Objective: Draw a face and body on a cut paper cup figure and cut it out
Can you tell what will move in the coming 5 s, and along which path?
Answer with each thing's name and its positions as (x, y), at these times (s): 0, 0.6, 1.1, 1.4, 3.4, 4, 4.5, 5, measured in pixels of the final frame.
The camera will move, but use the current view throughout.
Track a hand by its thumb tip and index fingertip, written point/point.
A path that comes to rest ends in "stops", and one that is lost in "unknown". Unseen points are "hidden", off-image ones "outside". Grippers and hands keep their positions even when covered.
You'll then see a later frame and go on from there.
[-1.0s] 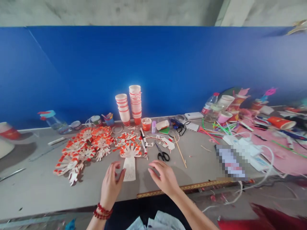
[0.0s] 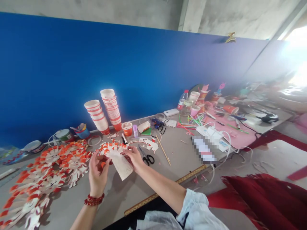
red and white cut paper cup figure: (117, 157) (120, 160) (120, 162) (119, 161) (50, 172) (66, 175) (73, 179) (106, 163)
black-handled scissors: (146, 157) (146, 157) (146, 157) (146, 157) (150, 159) (143, 170) (139, 173) (131, 179)
left hand: (110, 160)/(99, 150) (117, 161)/(116, 161) (115, 160)/(116, 159) (117, 160)/(119, 158) (55, 176)/(55, 173) (69, 180)/(68, 174) (76, 182)/(77, 176) (107, 169)/(106, 165)
right hand: (123, 149)/(127, 148) (119, 154)/(120, 154) unknown

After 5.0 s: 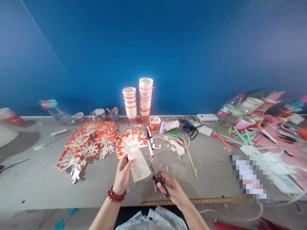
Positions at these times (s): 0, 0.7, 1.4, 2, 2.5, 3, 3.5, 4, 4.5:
red and white cut paper cup figure: (134, 152) (137, 154) (138, 154) (142, 166) stops
black-handled scissors: (155, 177) (155, 183) (158, 180) (167, 171) stops
black and white pen: (150, 147) (150, 147) (150, 147) (150, 147) (150, 147) (150, 147) (150, 147) (149, 138) (153, 139)
left hand: (135, 159)/(133, 154) (138, 160)/(138, 156) (139, 161)/(139, 155) (141, 169)/(137, 160) (139, 184)/(141, 176) (144, 187)/(146, 173) (148, 193)/(147, 172) (146, 192)/(147, 176) (146, 191)/(147, 177)
right hand: (156, 182)/(156, 184) (157, 189)/(157, 188) (159, 187)/(162, 187) (170, 178)/(172, 177) (153, 142)/(153, 144) (153, 146)/(152, 145) (156, 144)/(154, 145) (150, 142)/(151, 142) (157, 142)/(157, 144)

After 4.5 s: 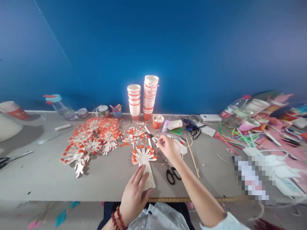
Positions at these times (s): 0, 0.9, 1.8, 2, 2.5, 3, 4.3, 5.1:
black and white pen: (156, 137) (159, 176) (157, 156) (150, 154) (152, 158) (153, 161) (154, 160) (155, 156)
left hand: (148, 187)/(150, 174) (147, 183)/(146, 184) (138, 178)/(144, 174) (138, 178)/(144, 169) (138, 170)/(142, 161) (142, 177)/(147, 166) (146, 178)/(147, 166) (146, 177)/(147, 164)
right hand: (160, 141)/(160, 142) (151, 174)/(152, 181) (153, 154)/(149, 154) (144, 153)/(142, 155) (148, 153)/(144, 146) (147, 154)/(143, 151) (145, 157)/(144, 159) (146, 154)/(145, 155)

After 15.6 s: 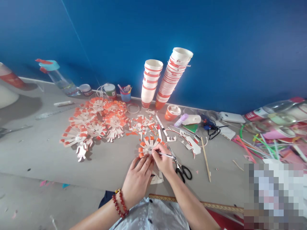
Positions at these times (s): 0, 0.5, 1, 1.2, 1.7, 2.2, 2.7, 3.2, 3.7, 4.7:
black and white pen: (165, 155) (165, 155) (164, 155) (165, 154) (165, 155) (165, 154) (169, 154) (176, 156) (171, 154) (168, 154)
right hand: (154, 150)/(154, 154) (154, 150)/(154, 154) (154, 150)/(154, 154) (154, 151)/(155, 154) (154, 151)/(155, 155) (156, 150)/(156, 155) (158, 149)/(158, 153) (162, 148)/(162, 150) (159, 149)/(159, 152) (158, 149)/(158, 153)

